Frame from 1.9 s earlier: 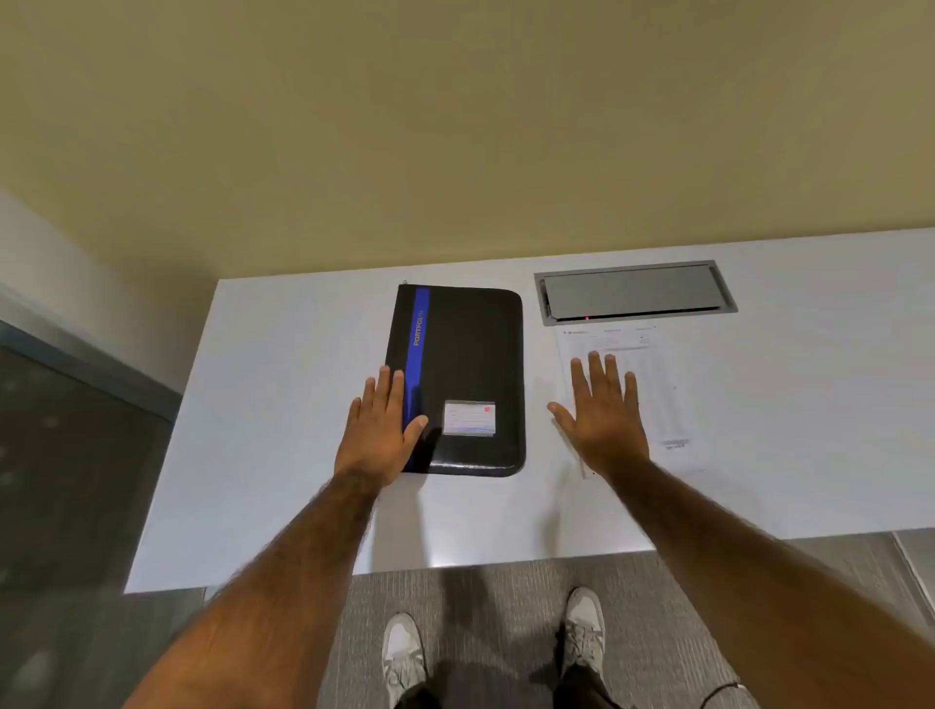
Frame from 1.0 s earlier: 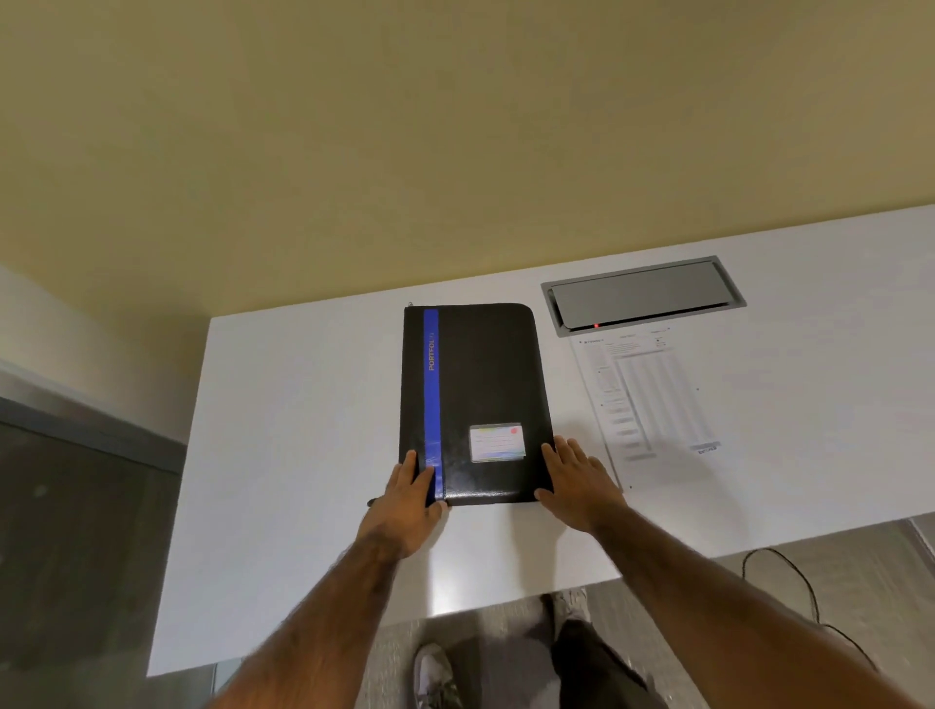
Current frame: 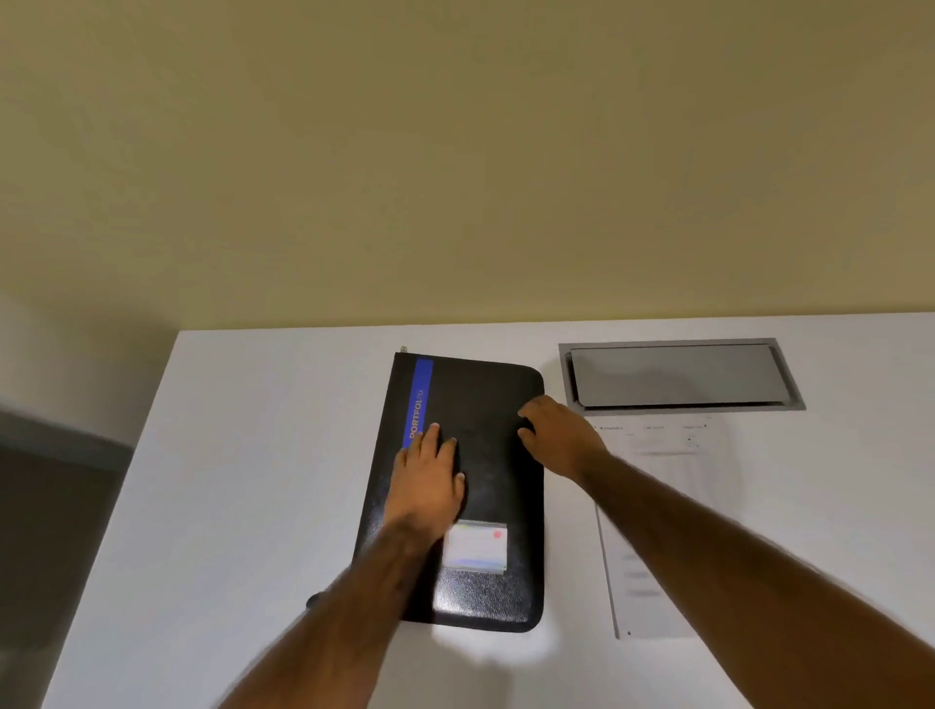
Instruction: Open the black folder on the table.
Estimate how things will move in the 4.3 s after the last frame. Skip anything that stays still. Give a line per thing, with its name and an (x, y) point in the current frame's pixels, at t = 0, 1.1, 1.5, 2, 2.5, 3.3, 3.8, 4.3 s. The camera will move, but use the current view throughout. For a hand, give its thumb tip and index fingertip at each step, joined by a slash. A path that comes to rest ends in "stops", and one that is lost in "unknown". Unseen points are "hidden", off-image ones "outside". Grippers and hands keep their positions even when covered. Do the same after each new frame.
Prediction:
left hand: (454, 467)/(447, 434) (385, 355)/(400, 357) (386, 353)/(398, 355) (382, 353)/(398, 356) (368, 352)/(380, 355) (485, 348)/(492, 357) stops
right hand: (522, 423)/(523, 416) (419, 348)/(409, 353) (422, 347)/(416, 353) (436, 346)/(426, 353) (487, 345)/(479, 353) (525, 347)/(512, 351) (525, 347)/(513, 351) (548, 360)/(536, 366)

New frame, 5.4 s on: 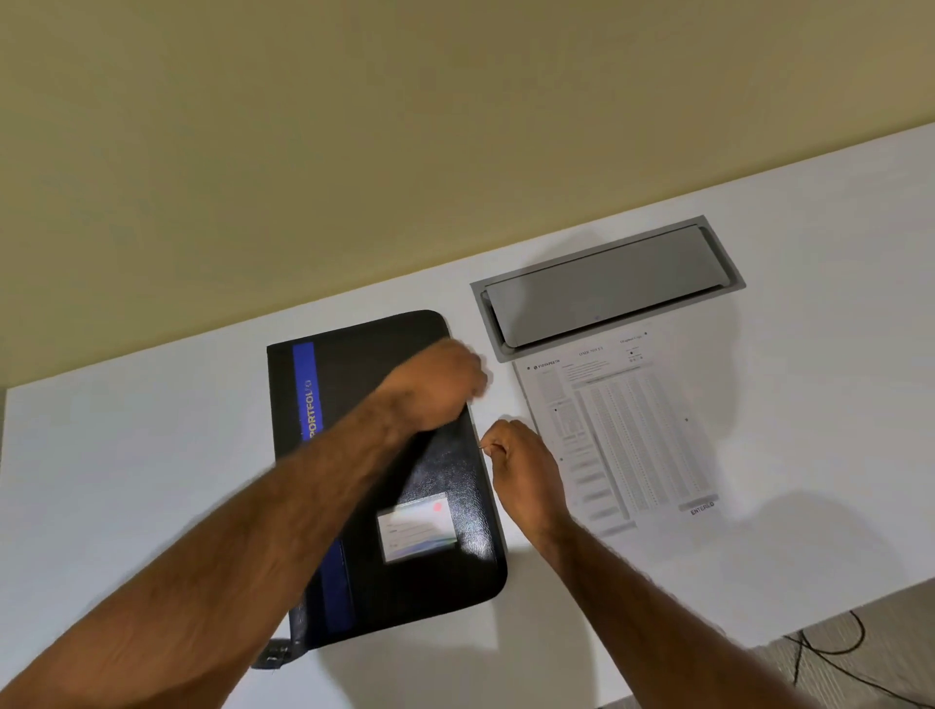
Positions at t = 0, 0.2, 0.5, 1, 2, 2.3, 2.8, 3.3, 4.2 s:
left hand: (456, 387)/(473, 391) (468, 408)/(474, 413) (460, 416)/(470, 422) (461, 408)/(463, 417) (467, 425)/(473, 406) (460, 623)/(454, 639) (484, 600)/(476, 616) (473, 606)/(477, 623) (466, 598)/(452, 615)
right hand: (506, 452)/(493, 458) (508, 444)/(496, 451) (496, 443)/(485, 458) (510, 508)/(500, 520) (509, 602)/(496, 603) (499, 514)/(504, 532) (487, 508)/(499, 522) (478, 491)/(486, 512) (485, 499)/(484, 508)

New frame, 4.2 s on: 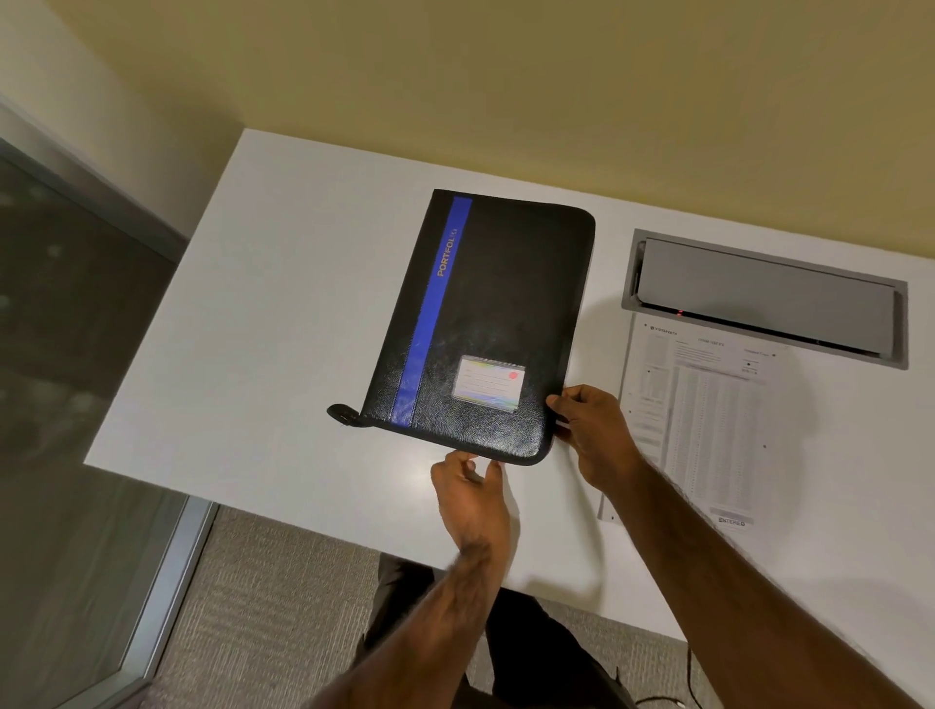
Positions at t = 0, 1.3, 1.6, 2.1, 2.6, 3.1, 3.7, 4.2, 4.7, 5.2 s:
black zip folder with blue stripe: (485, 320) (487, 321) (488, 320) (490, 319) (483, 311) (440, 311) (401, 314) (380, 341) (383, 383) (396, 362)
left hand: (495, 462)/(482, 463) (410, 444)/(411, 449) (368, 431)/(367, 440) (345, 432)/(339, 444) (342, 412)/(326, 398) (416, 291)/(392, 236) (245, 271)/(271, 264) (189, 316)/(222, 308) (190, 385)/(189, 384) (365, 395)/(351, 343)
right hand: (553, 399)/(549, 404) (553, 394)/(550, 400) (553, 395)/(550, 400) (553, 387)/(551, 391) (536, 357)/(539, 365) (404, 295)/(384, 312) (523, 384)/(560, 385) (556, 425)/(557, 427) (556, 473)/(556, 473) (502, 423)/(545, 386)

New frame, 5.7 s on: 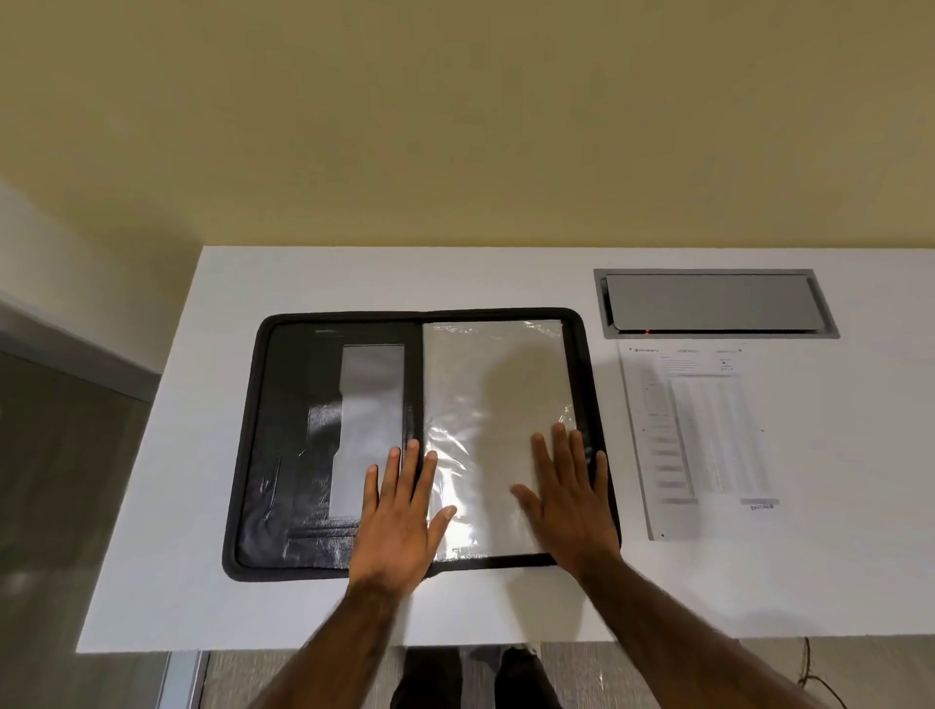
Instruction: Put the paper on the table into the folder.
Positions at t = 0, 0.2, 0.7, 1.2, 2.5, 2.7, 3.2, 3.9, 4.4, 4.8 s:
printed white paper sheets: (698, 436) (698, 436) (698, 436) (698, 436) (712, 432) (719, 434) (721, 415) (822, 348) (835, 365) (831, 366)
left hand: (446, 505)/(426, 453) (450, 504)/(426, 452) (562, 484)/(548, 452) (675, 480)/(664, 411) (676, 482)/(660, 410) (674, 484)/(660, 410) (721, 458)/(678, 393) (793, 348)/(802, 323) (811, 356)/(806, 330) (802, 357)/(802, 333)
right hand: (519, 486)/(544, 434) (522, 484)/(545, 432) (684, 438)/(681, 410) (741, 389)/(742, 349) (733, 379)/(742, 333) (736, 364)/(747, 335) (785, 423)/(764, 399) (875, 372)/(883, 342) (892, 398)/(897, 363) (887, 403)/(897, 357)

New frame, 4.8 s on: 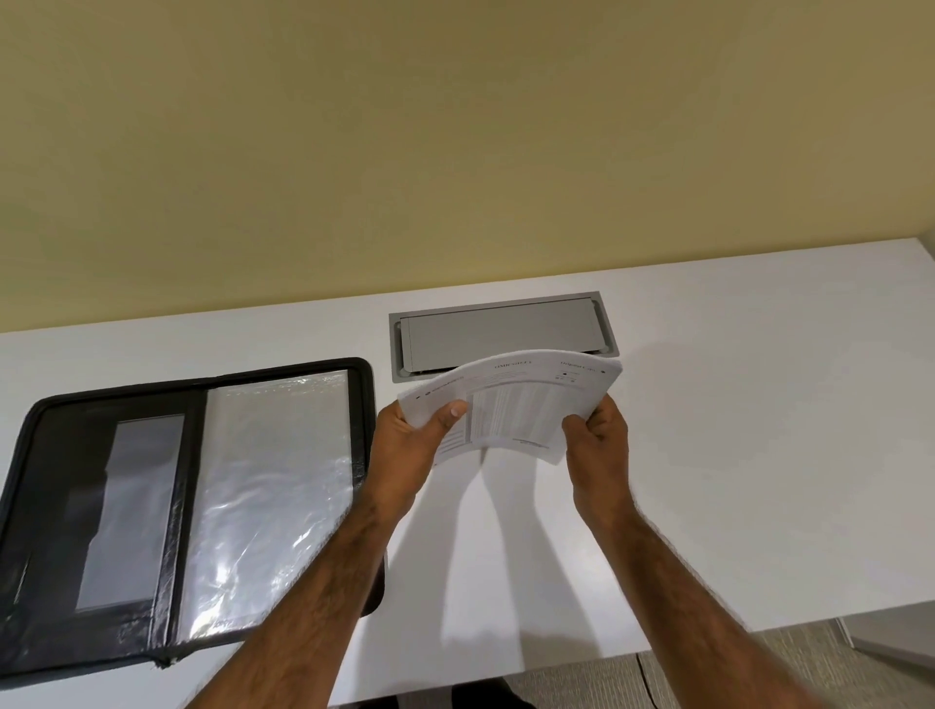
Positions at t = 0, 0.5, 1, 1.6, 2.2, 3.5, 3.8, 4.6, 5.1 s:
printed white paper sheets: (514, 405) (511, 407) (439, 394) (118, 294) (142, 252) (183, 239) (175, 237) (180, 272) (192, 282)
left hand: (460, 404)/(452, 383) (466, 402)/(461, 383) (391, 386)/(385, 368) (64, 277)/(64, 269) (257, 422)/(258, 391) (244, 401)/(238, 402) (254, 397)/(262, 403) (240, 394)/(247, 395) (276, 389)/(279, 402)
right hand: (569, 434)/(560, 392) (567, 427)/(562, 393) (506, 411)/(492, 386) (234, 299)/(233, 284) (249, 238)/(251, 245) (274, 233)/(278, 234) (271, 231)/(271, 230) (248, 248)/(250, 254) (241, 263)/(237, 258)

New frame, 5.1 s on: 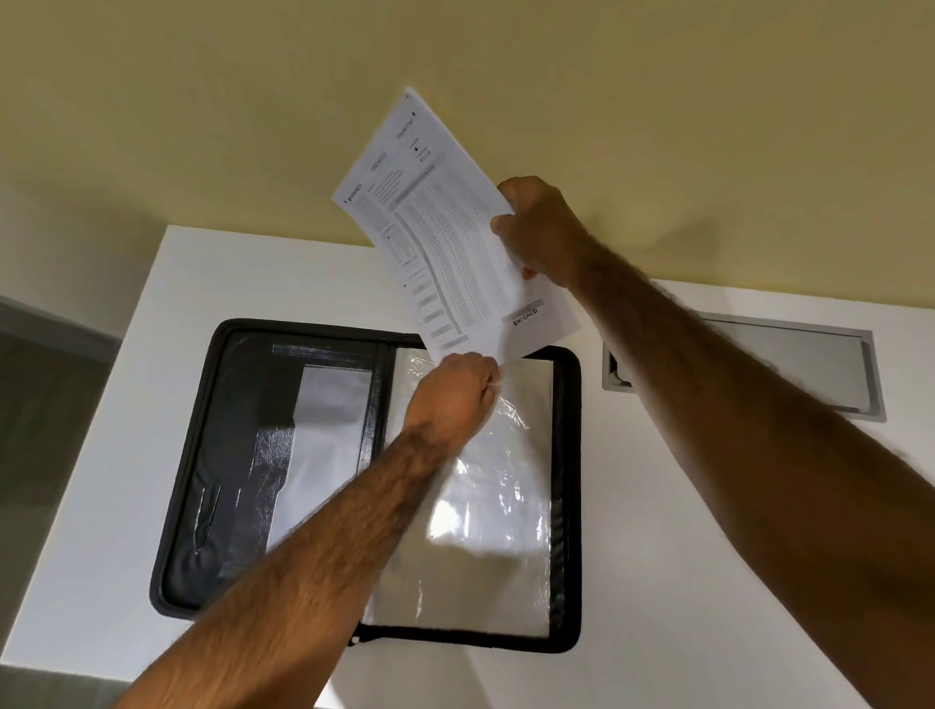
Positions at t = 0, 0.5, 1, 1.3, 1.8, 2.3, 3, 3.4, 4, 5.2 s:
printed white paper sheets: (456, 241) (446, 268) (450, 277) (452, 276) (452, 275) (458, 281) (466, 319) (472, 332) (471, 377) (467, 477)
left hand: (494, 378)/(492, 393) (527, 375)/(516, 386) (541, 352)/(541, 362) (538, 367)/(541, 378) (537, 379)/(540, 379) (535, 345)/(537, 346) (529, 354)/(530, 353) (517, 369)/(520, 388) (521, 347)/(522, 356) (525, 346)/(530, 352)
right hand: (502, 222)/(490, 211) (496, 247)/(484, 239) (499, 258)/(490, 250) (501, 255)/(492, 245) (502, 257)/(490, 245) (512, 271)/(508, 261) (520, 330)/(518, 321) (518, 279)/(514, 274) (542, 317)/(531, 305) (459, 294)/(499, 348)

